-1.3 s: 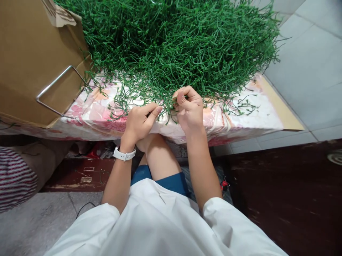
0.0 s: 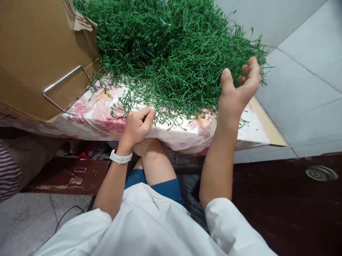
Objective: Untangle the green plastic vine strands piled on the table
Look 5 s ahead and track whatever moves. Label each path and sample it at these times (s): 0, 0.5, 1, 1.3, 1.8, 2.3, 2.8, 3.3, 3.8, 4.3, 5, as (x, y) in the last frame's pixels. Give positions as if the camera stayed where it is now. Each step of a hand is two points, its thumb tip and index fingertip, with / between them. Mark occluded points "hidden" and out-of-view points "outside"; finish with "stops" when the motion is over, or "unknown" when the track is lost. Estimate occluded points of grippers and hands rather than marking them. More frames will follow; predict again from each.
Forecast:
green plastic vine strand: hidden (166, 121) (173, 123) (245, 123) (289, 116) (224, 69) hidden hidden hidden hidden hidden
green plastic vine strand: hidden hidden hidden hidden hidden hidden hidden (171, 104) (161, 108) stops
left hand: (156, 110)/(151, 122) (157, 111)/(150, 123) (160, 107)/(148, 122) (150, 99)/(146, 113) (150, 102)/(148, 114) (150, 102)/(148, 115) (157, 107)/(152, 118) (155, 112)/(153, 109) (154, 109)/(151, 110) (155, 111)/(152, 113) (158, 111)/(153, 113)
right hand: (223, 68)/(242, 58) (164, 115)/(167, 126) (183, 108)/(178, 122) (260, 109)/(242, 116) (276, 113)/(253, 122) (228, 55)/(223, 64) (160, 107)/(158, 103) (176, 100)/(172, 103) (168, 107)/(163, 107) (161, 113)/(162, 114) (164, 114)/(167, 115)

